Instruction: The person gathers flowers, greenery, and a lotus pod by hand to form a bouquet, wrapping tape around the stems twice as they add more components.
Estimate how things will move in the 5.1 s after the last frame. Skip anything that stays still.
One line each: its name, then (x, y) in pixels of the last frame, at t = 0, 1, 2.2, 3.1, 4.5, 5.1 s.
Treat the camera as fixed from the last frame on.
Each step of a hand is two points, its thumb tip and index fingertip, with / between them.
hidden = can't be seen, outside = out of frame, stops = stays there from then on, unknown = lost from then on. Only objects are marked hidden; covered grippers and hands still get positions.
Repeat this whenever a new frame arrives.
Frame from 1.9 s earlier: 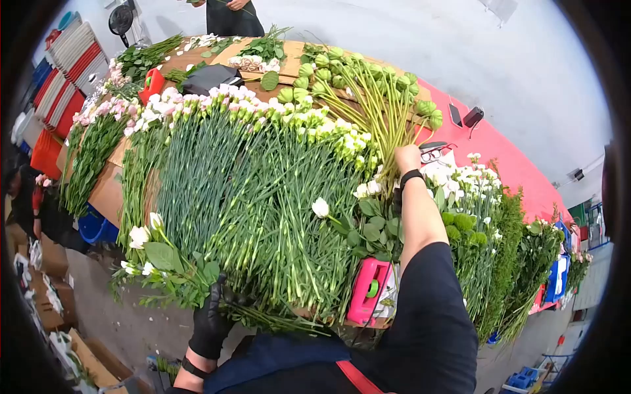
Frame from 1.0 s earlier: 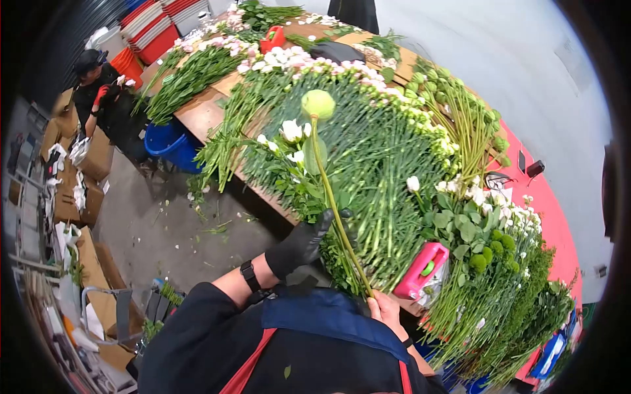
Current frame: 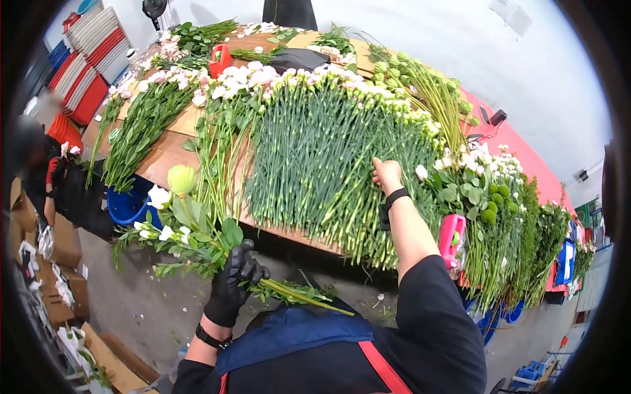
white flower and greenery bouquet: (209, 251) (193, 156) (122, 187) (122, 184) (138, 183) (178, 174)
green lotus pod stem: (217, 248) (198, 156) (126, 183) (125, 182) (142, 182) (182, 172)
pale pink rose stem: hidden hidden hidden hidden (260, 125) (285, 112)
left hand: (233, 248)/(252, 244) (204, 159)/(222, 163) (129, 186)/(143, 186) (129, 184)/(142, 186) (146, 187)/(159, 184) (185, 180)/(196, 181)
right hand: (374, 160)/(375, 168) (340, 161)/(342, 164) (181, 168)/(190, 164) (197, 166)/(201, 162) (193, 172)/(194, 167) (191, 164)/(190, 160)

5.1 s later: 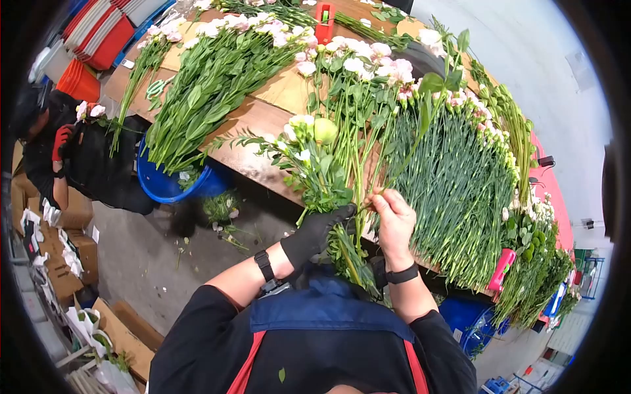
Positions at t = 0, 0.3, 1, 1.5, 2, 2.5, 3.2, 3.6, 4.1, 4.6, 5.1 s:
white flower and greenery bouquet: (325, 192) (336, 190) (323, 185) (317, 165) (321, 188) (297, 203) (271, 205) (261, 208) (246, 207) (252, 202) (242, 202)
green lotus pod stem: (333, 192) (344, 192) (331, 190) (325, 173) (332, 191) (308, 204) (282, 207) (270, 209) (255, 208) (260, 204) (249, 204)
pale pink rose stem: (419, 123) (459, 167) (284, 258) (183, 184) stops
pair of pale pink rose stems: hidden hidden hidden hidden (362, 122) (402, 130) (370, 140) (386, 131) (374, 135) hidden hidden
pale pink rose stem: hidden hidden hidden hidden hidden hidden hidden hidden (351, 129) (376, 114) (373, 129)
left hand: (346, 209)/(355, 208) (356, 213)/(364, 211) (348, 211)/(355, 208) (328, 217)/(332, 215) (345, 215)/(353, 208) (322, 224)/(336, 216) (298, 227)/(311, 212) (291, 240)/(300, 216) (277, 235)/(287, 214) (288, 245)/(291, 213) (287, 251)/(283, 210)
right hand: (375, 198)/(373, 192) (380, 229)/(377, 230) (387, 298)/(384, 296) (209, 228)/(194, 198) (348, 180)/(346, 178) (402, 170)/(396, 167) (369, 214)/(368, 209) (378, 172)/(380, 168) (338, 170)/(344, 168) (375, 168)/(377, 166) (339, 130)/(345, 130)

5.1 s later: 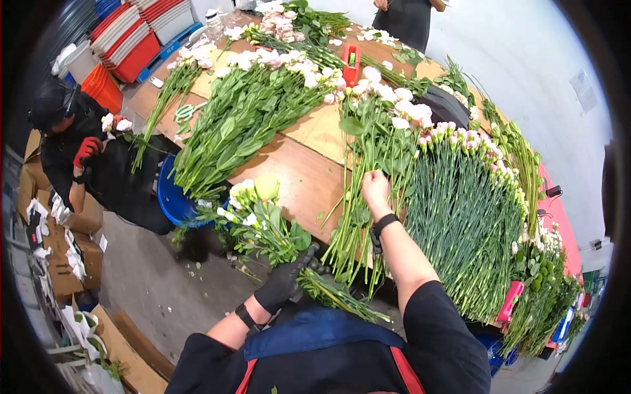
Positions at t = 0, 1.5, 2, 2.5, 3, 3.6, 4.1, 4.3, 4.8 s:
white flower and greenery bouquet: (278, 236) (287, 208) (321, 238) (445, 320) (490, 351) (493, 352) (504, 328) (515, 336) (513, 339)
large pink rose stem: (367, 143) (327, 202) (343, 236) (459, 319) (501, 349) hidden hidden hidden hidden
strip of clear tape: hidden hidden hidden hidden hidden (518, 331) (520, 330) (504, 328) (502, 338)
left hand: (318, 285)/(317, 246) (308, 234)/(321, 227) (345, 266)/(358, 263) (446, 351)/(449, 342) outside (493, 359)/(493, 352) (503, 339)/(498, 332) (517, 344)/(505, 340) (513, 348)/(508, 339)
right hand: (366, 172)/(370, 173) (382, 275)/(378, 269) (362, 289)/(372, 266) (424, 364)/(433, 354) (466, 389)/(472, 385) (517, 338)/(516, 335) (520, 337)/(518, 337) (499, 343)/(499, 341) (508, 336)/(504, 330)

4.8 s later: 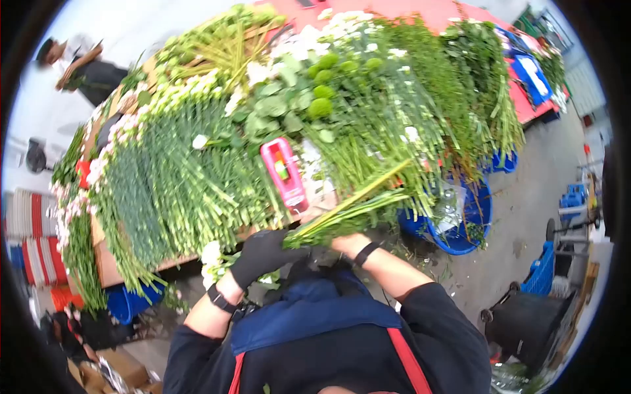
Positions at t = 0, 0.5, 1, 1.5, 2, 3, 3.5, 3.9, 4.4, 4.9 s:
white flower and greenery bouquet: (296, 238) (279, 245) (321, 249) (359, 244) (437, 212) (520, 204) (557, 100) (523, 66) (500, 73) (500, 73)
large pink rose stem: hidden hidden hidden hidden (461, 212) (537, 209) hidden hidden hidden hidden
pink bouquet with lotus pod and green pompom: (483, 89) (483, 89) (483, 89) (483, 89) (483, 89) (483, 89) (483, 89) (483, 89) (491, 68) (506, 64)
strip of clear tape: (308, 234) (297, 250) (313, 258) hidden hidden hidden hidden hidden hidden hidden
left hand: (307, 253)/(288, 244) (295, 259)/(278, 248) (302, 277)/(289, 270) (358, 271)/(357, 246) (454, 260)/(457, 251) (385, 208)/(383, 200) (398, 172)/(391, 166) (409, 176)/(397, 173) (417, 167)/(410, 166) (408, 166)/(400, 164)
right hand: (316, 225)/(308, 219) (298, 251)/(295, 262) (313, 264)/(310, 245) (370, 265)/(368, 258) (446, 273)/(455, 256) (496, 234)/(497, 235) (553, 119)/(552, 122) (521, 80)/(521, 81) (506, 68)/(508, 74) (515, 70)/(514, 72)

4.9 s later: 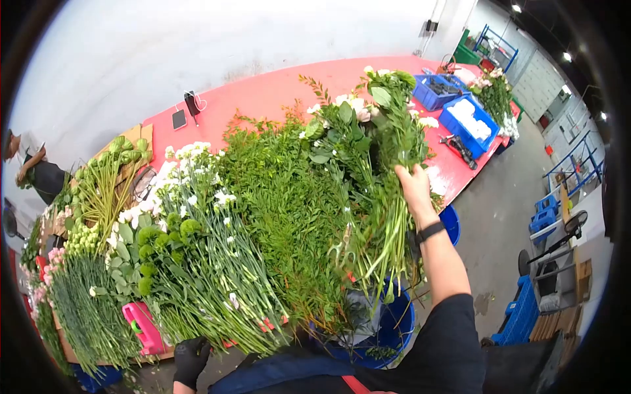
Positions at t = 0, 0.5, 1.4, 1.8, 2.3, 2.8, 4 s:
pink bouquet with lotus pod and green pompom: (399, 148) (422, 263) (406, 374) (408, 360) (423, 347) (390, 346) (471, 280)
left hand: (209, 346)/(204, 342) (197, 349)/(194, 344) (195, 372)/(194, 366) (192, 372)/(190, 366) (195, 373)/(194, 369) (198, 369)/(198, 367) (201, 363)/(198, 358)
right hand: (397, 168)/(401, 169) (394, 329)/(402, 310) (400, 382)/(408, 368) (404, 376)/(412, 359) (403, 379)/(410, 360) (378, 385)/(391, 369) (405, 341)/(400, 323)

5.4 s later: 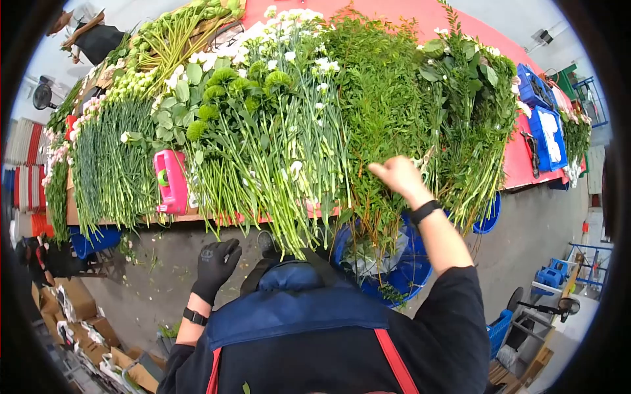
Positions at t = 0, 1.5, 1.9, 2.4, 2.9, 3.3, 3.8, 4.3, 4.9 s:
leafy greenery sprig: (380, 148) (215, 214) (231, 209) (230, 209) (235, 208) (232, 205) (255, 203) (274, 228) (212, 218)
white spray carnation stem: (330, 128) (336, 119) (333, 111) (326, 128) (332, 135) (326, 139) (319, 230) (259, 217) (159, 209)
left hand: (239, 252)/(236, 243) (207, 220)/(222, 217) (222, 232)/(233, 208) (226, 224)/(237, 216) (229, 227)/(238, 208) (222, 214)/(238, 211) (231, 233)/(249, 232) (231, 279)/(248, 271) (178, 222)/(196, 216)
right hand: (379, 166)/(391, 173) (324, 161)/(326, 163) (323, 157)/(324, 157) (324, 158)/(331, 159) (332, 165)/(333, 168) (328, 188)/(331, 191) (325, 289)/(326, 291) (275, 311)/(276, 308) (234, 195)/(241, 195)

